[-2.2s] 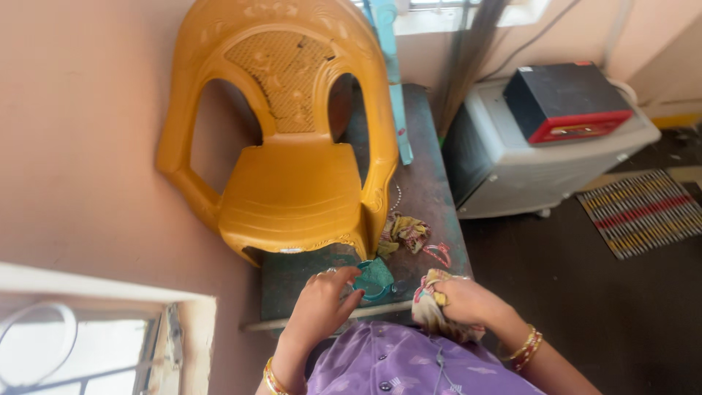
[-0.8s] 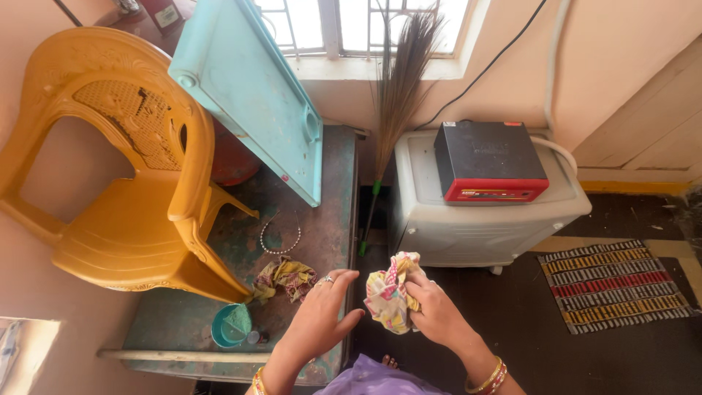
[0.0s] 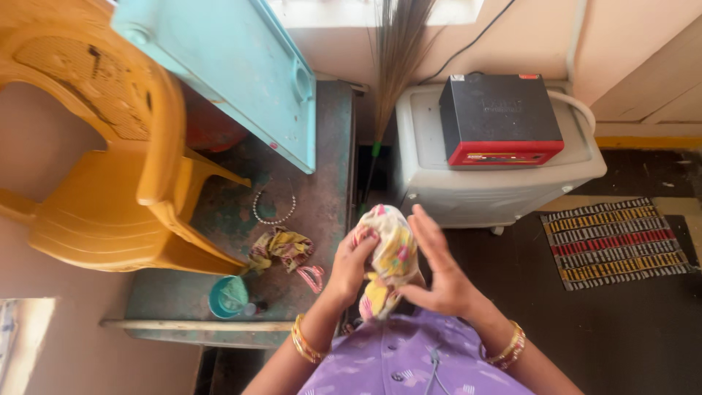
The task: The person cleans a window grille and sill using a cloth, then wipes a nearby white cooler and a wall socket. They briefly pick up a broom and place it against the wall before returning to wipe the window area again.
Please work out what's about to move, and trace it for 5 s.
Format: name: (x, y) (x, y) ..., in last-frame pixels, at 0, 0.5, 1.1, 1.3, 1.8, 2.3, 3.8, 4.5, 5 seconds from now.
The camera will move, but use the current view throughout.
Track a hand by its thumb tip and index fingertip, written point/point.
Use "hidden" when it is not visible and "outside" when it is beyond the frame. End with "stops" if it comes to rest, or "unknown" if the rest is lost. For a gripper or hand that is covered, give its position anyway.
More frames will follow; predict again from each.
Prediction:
yellow, pink and white patterned cloth: (386, 255) (569, 83) (514, 74) (434, 121) (532, 93) (473, 122) (422, 98) (410, 99) (423, 158)
left hand: (375, 238)/(383, 227) (451, 165)/(447, 162) (450, 179)/(439, 175) (460, 175)/(449, 171) (437, 169)/(428, 164) (389, 128)/(387, 124) (355, 150)/(352, 147) (338, 142)/(337, 139) (349, 120)/(348, 118)
right hand: (405, 285)/(414, 224) (586, 83)/(610, 56) (495, 85)/(502, 68) (436, 129)/(424, 126) (532, 105)/(531, 89) (486, 132)/(475, 121) (414, 121)/(416, 103) (409, 119)/(408, 99) (421, 166)/(419, 157)

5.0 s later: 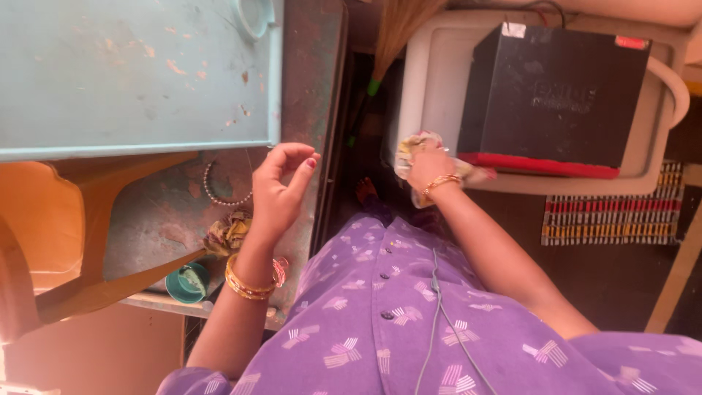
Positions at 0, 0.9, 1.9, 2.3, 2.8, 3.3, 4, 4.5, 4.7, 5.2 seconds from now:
yellow, pink and white patterned cloth: (422, 157) (446, 183) (627, 94) (649, 71) (675, 182) (626, 68) (614, 179) (670, 165) (506, 166) (664, 198)
left hand: (309, 161)/(309, 154) (387, 161)/(388, 151) (546, 171)/(537, 110) (546, 168)/(536, 107) (546, 170)/(537, 108) (545, 164)/(536, 102) (542, 170)/(534, 107) (516, 180)/(494, 152) (485, 191)/(467, 167) (407, 197)/(393, 184)
right hand: (416, 171)/(418, 152) (460, 196)/(449, 176) (615, 120)/(600, 104) (639, 78)/(643, 65) (679, 158)/(686, 150) (609, 85)/(610, 58) (612, 183)/(610, 176) (666, 171)/(672, 154) (515, 196)/(499, 184) (650, 197)/(657, 186)

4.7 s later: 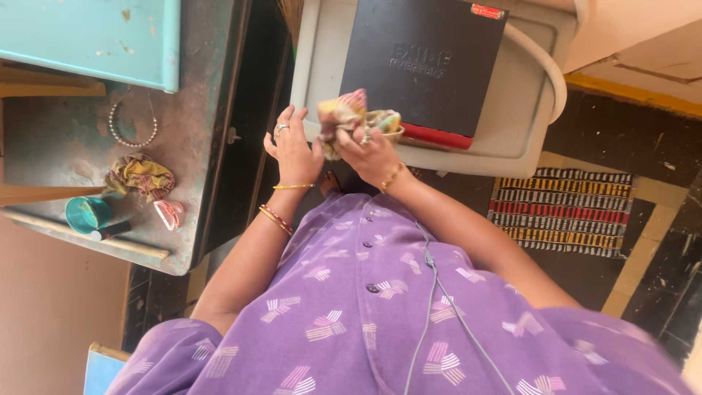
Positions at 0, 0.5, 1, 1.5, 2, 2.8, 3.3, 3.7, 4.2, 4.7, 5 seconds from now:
yellow, pink and white patterned cloth: (351, 118) (495, 167) (475, 158) (399, 89) (445, 34) (303, 93) (225, 164) (179, 191) (228, 220) (237, 236) (258, 277)
grass broom with green handle: (291, 16) (291, 16) (291, 16) (291, 16) (291, 16) (291, 16) (291, 16) outside (229, 43) (187, 161) (233, 164)
left hand: (324, 138)/(302, 110) (260, 139)/(246, 124) (261, 139)/(249, 125) (279, 143)/(270, 129) (248, 213)/(238, 204) (207, 229)/(200, 220) (205, 156)/(207, 143) (172, 212)/(162, 212) (184, 209)/(184, 208) (227, 200)/(220, 189) (265, 236)/(257, 213)
right hand: (360, 150)/(344, 136) (483, 164)/(491, 155) (450, 170)/(447, 158) (368, 132)/(364, 116) (408, 41)/(424, 13) (295, 114)/(288, 97) outside outside (205, 55)/(220, 60) (168, 205)/(173, 194) (213, 278)/(226, 242)

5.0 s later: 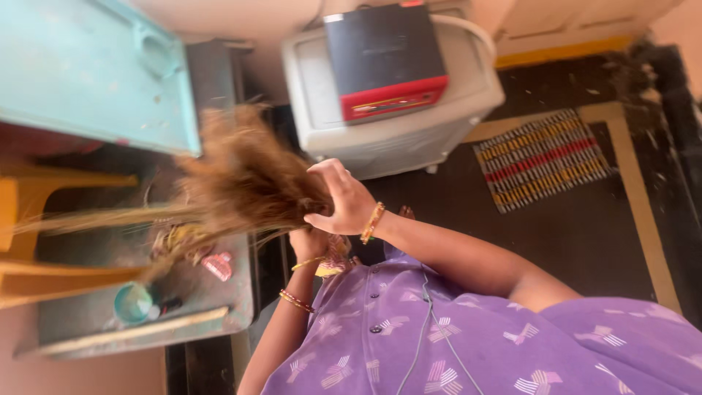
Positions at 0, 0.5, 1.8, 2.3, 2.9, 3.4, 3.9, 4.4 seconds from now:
yellow, pink and white patterned cloth: (335, 258) (483, 207) outside outside outside outside (632, 96) (511, 144)
grass broom with green handle: (269, 189) (553, 136) outside outside outside outside hidden hidden
left hand: (327, 212)/(312, 199) (521, 176)/(499, 148) outside outside outside outside (641, 131)/(627, 133) (493, 173)/(483, 177)
right hand: (311, 216)/(314, 171) (570, 145)/(580, 142) outside outside outside outside (634, 47)/(624, 49) (501, 116)/(490, 124)

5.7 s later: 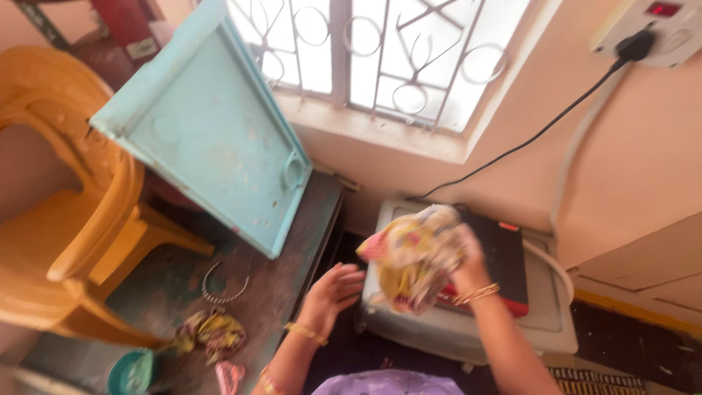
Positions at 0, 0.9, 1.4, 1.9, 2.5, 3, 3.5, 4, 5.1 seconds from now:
yellow, pink and white patterned cloth: (415, 255) outside (536, 88) (586, 100) (434, 215) (320, 271) (267, 278) (236, 281) (233, 266)
left hand: (335, 267)/(354, 268) (345, 221)/(350, 227) (337, 213)/(343, 220) (330, 216)/(334, 222) (356, 242)/(357, 246) (297, 253)/(326, 248) (253, 274)/(265, 259) (223, 287)/(234, 265) (227, 273)/(231, 255)
right hand: (456, 229)/(446, 221) outside (566, 84)/(597, 46) (607, 98)/(627, 66) (462, 209)/(437, 185) (348, 290)/(332, 262) (223, 187)/(261, 65) outside (196, 189)/(210, 144)

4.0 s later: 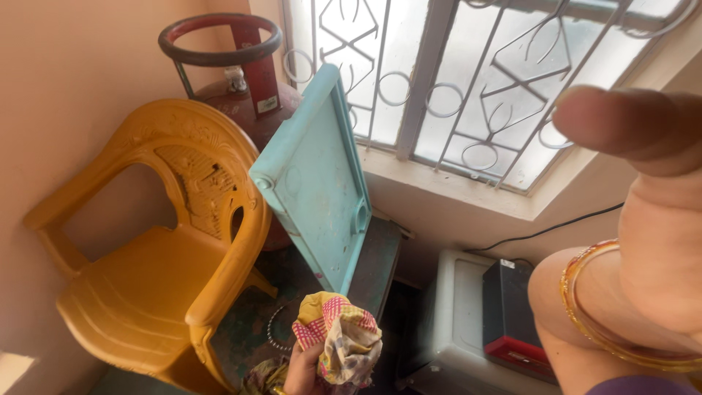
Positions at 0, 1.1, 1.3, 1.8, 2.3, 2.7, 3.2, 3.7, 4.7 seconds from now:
yellow, pink and white patterned cloth: (338, 335) (339, 318) (362, 286) (498, 216) (397, 179) (492, 198) (432, 181) (498, 198) (457, 169)
left hand: (328, 340)/(333, 317) (334, 326)/(334, 306) (361, 301)/(363, 289) (386, 275)/(375, 262) (370, 263)/(365, 258) (363, 259)/(357, 253) (386, 251)/(382, 241) (399, 213)/(394, 197) (349, 109)/(339, 68)
right hand: (634, 213)/outside (397, 253)/(401, 208) (372, 299)/(381, 262) (509, 212)/(533, 208) (413, 177)/(415, 168) (476, 196)/(487, 188) (441, 189)/(445, 181) (515, 178)/(513, 169) (474, 155)/(475, 152)

